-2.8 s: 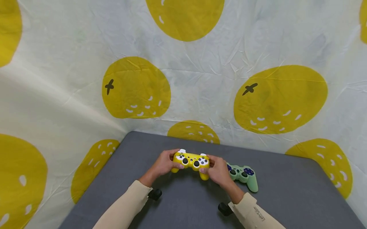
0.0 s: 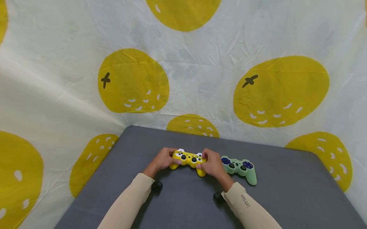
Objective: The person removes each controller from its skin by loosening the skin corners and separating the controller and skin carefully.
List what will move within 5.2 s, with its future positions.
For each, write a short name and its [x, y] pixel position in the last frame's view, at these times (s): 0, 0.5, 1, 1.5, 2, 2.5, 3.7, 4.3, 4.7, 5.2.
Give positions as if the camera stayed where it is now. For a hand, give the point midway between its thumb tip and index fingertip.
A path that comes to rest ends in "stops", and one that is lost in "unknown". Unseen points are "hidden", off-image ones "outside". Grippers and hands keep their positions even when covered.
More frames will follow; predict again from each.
right hand: [204, 164] [201, 162] [201, 164] [201, 166] [203, 166] [203, 167] [199, 157] [199, 160] [197, 164] [196, 160]

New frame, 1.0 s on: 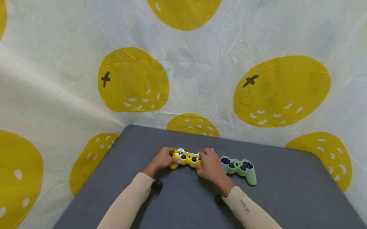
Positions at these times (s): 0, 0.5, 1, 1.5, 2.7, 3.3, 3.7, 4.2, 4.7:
right hand: [201, 164] [201, 165] [203, 165] [203, 167] [199, 156] [199, 159] [197, 164] [197, 159] [192, 154]

